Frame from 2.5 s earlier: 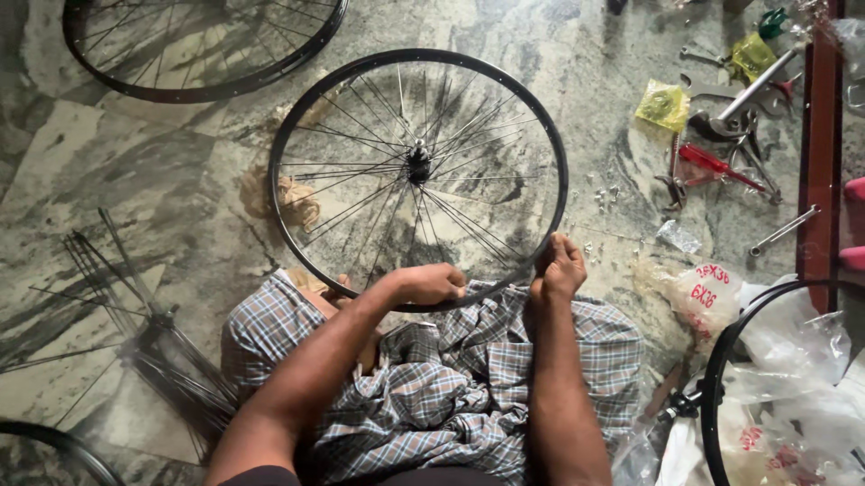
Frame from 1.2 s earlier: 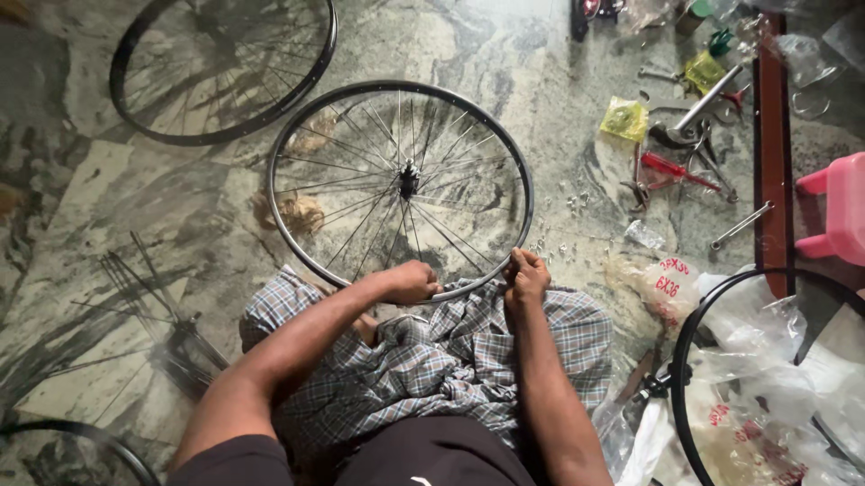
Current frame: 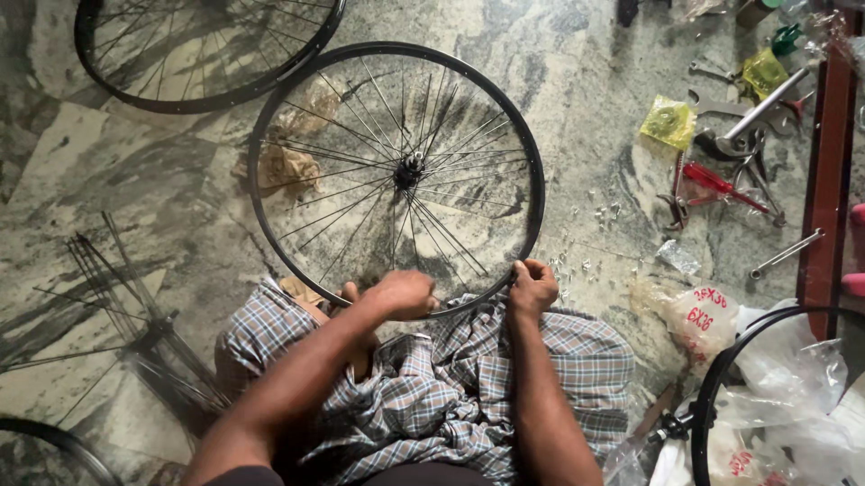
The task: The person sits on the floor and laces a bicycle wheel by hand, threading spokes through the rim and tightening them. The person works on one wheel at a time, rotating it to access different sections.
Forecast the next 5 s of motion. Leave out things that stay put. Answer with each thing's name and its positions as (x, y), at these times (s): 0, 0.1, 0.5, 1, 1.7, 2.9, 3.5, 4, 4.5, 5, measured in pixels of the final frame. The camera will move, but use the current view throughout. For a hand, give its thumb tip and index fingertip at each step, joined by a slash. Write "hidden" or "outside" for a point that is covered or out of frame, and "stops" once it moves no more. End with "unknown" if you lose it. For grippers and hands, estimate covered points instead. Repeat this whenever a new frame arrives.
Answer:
left hand: (437, 307)/(422, 302) (442, 275)/(429, 272) (460, 170)/(445, 164) (442, 190)/(432, 192) (427, 164)/(429, 155) (434, 166)/(425, 153) (429, 162)/(434, 159) (427, 164)/(422, 150) (431, 171)/(433, 179) (440, 186)/(437, 185)

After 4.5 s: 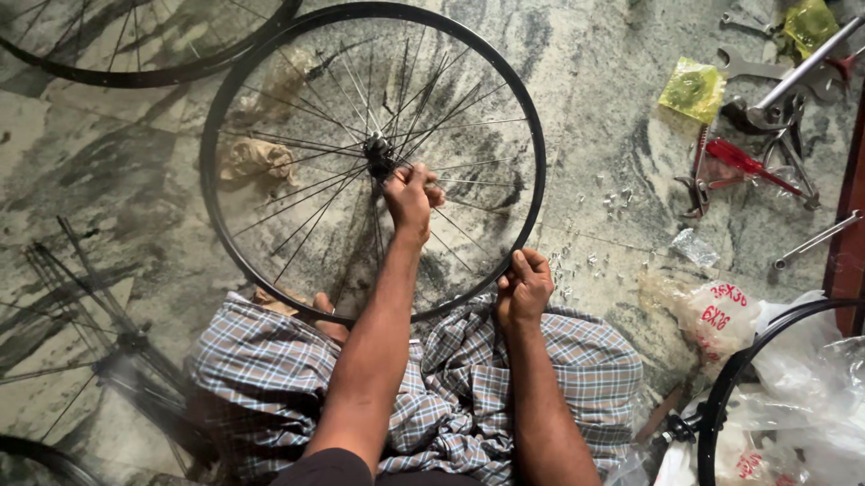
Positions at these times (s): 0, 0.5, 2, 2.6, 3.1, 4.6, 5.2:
black spoked bicycle wheel: (376, 159) (380, 166) (376, 166) (369, 165) (381, 179) stops
left hand: (419, 163)/(422, 171) (429, 180)/(427, 178) (430, 221)/(439, 224) (448, 242)/(454, 243) (453, 281)/(445, 280) (482, 276)/(472, 280) (481, 283)/(471, 292)
right hand: (521, 253)/(524, 251) (523, 256)/(525, 254) (514, 252)/(513, 251) (504, 253)/(503, 255) (508, 276)/(509, 278) (488, 313)/(497, 310) (491, 310)/(502, 306)

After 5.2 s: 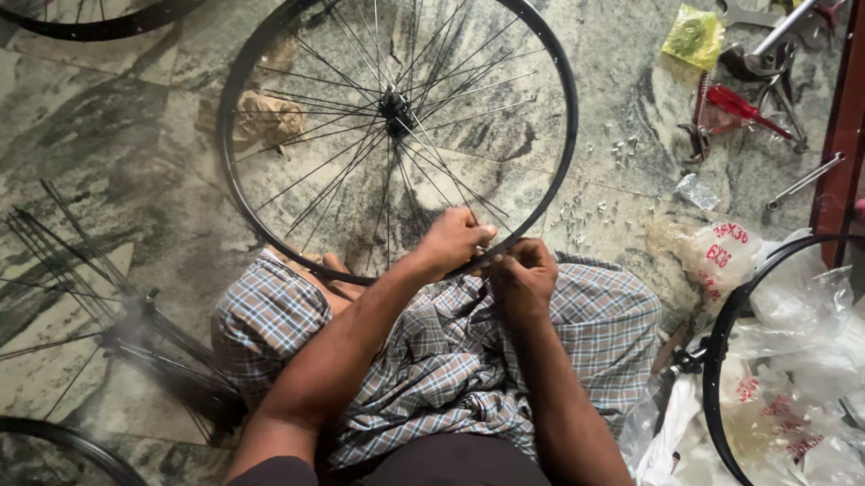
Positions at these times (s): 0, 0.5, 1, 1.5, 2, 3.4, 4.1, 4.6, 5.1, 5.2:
left hand: (496, 229)/(485, 240) (492, 231)/(480, 234) (499, 239)/(491, 243) (495, 229)/(479, 239) (497, 235)/(488, 245) (496, 239)/(480, 248) (481, 241)/(471, 238) (493, 239)/(479, 232) stops
right hand: (504, 257)/(514, 252) (501, 254)/(511, 245) (501, 253)/(509, 247) (498, 253)/(506, 247) (497, 254)/(505, 249) (500, 250)/(508, 247) (503, 249)/(510, 250) (560, 241)/(557, 233) (554, 236)/(550, 233) (579, 214)/(566, 220)

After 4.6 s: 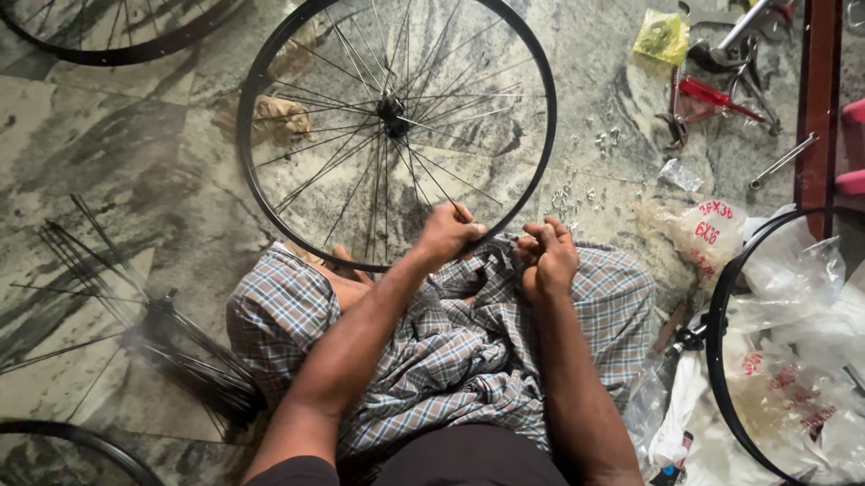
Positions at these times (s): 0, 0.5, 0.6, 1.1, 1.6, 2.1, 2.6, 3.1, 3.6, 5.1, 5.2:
black spoked bicycle wheel: (395, 121) (399, 122) (401, 122) (398, 121) (396, 120) (395, 122) (388, 121) (379, 115) (374, 107) (381, 122) (383, 121)
left hand: (485, 227)/(471, 221) (487, 234)/(478, 230) (483, 234)/(477, 232) (476, 236)/(471, 237) (474, 238)/(467, 235) (471, 242)/(463, 237) (469, 201)/(451, 210) (530, 72)/(524, 87) (545, 61)/(530, 84) (527, 99)/(532, 97) (522, 87)/(528, 87)
right hand: (549, 226)/(546, 219) (543, 220)/(539, 218) (565, 198)/(553, 205) (540, 140)/(554, 112) (535, 109)/(548, 72) (536, 111)/(544, 73) (531, 103)/(541, 73) (554, 67)/(542, 72) (536, 93)/(537, 79) (547, 99)/(536, 102) (548, 96)/(539, 104)

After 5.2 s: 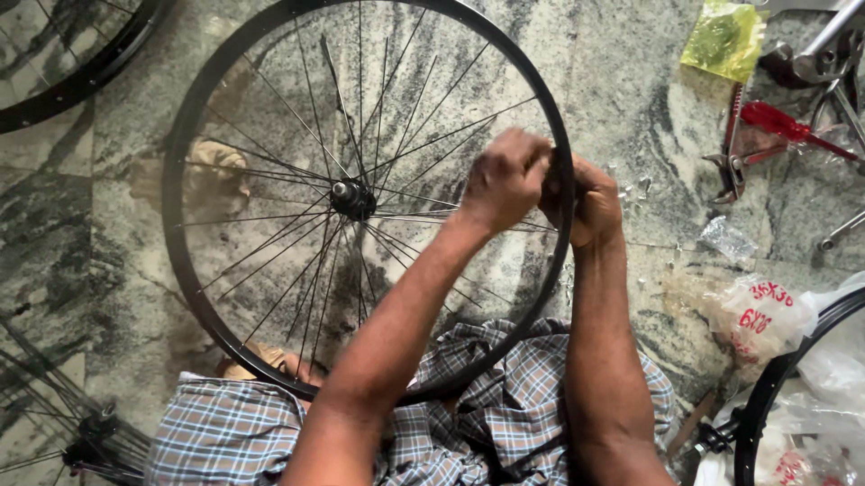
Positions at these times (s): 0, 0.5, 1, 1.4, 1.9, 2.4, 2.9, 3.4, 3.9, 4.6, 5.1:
black spoked bicycle wheel: (358, 198) (365, 201) (405, 199) (402, 153) (393, 184) (384, 178) (381, 176) (381, 174) (382, 176) stops
left hand: (537, 155)/(545, 153) (257, 145)/(255, 146) (329, 183)/(319, 187) (428, 243)/(427, 234) (509, 311)/(514, 302) (511, 294)/(514, 287) (523, 288)/(519, 288) (523, 295)/(517, 296) stops
right hand: (573, 154)/(560, 165) (586, 152)/(554, 152) (657, 166)/(653, 167) (592, 244)/(596, 230) (578, 256)/(567, 249) (572, 298)/(574, 282) (540, 318)/(544, 308) (540, 317)/(542, 303) (533, 314)/(540, 312) stops

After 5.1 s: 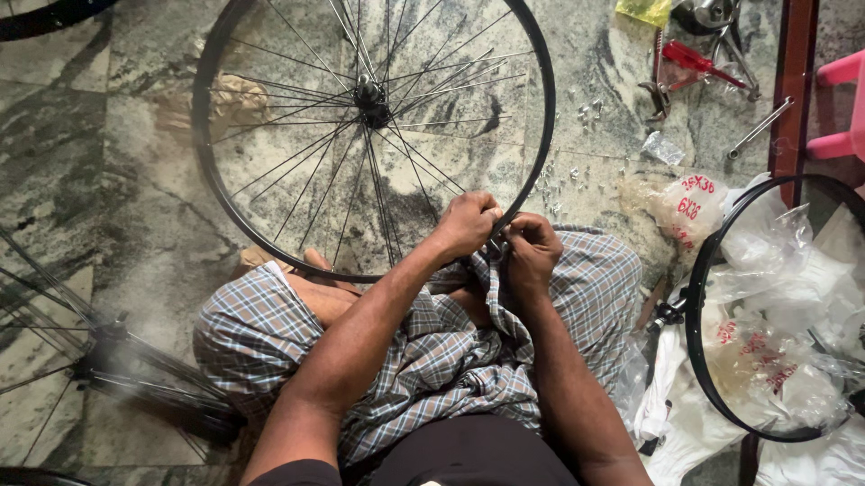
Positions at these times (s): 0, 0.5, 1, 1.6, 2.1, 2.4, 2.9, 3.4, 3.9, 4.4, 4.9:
right hand: (508, 225)/(515, 223) (507, 224)/(512, 223) (505, 223)/(511, 219) (502, 226)/(510, 222) (500, 227)/(505, 225) (495, 235)/(495, 230) stops

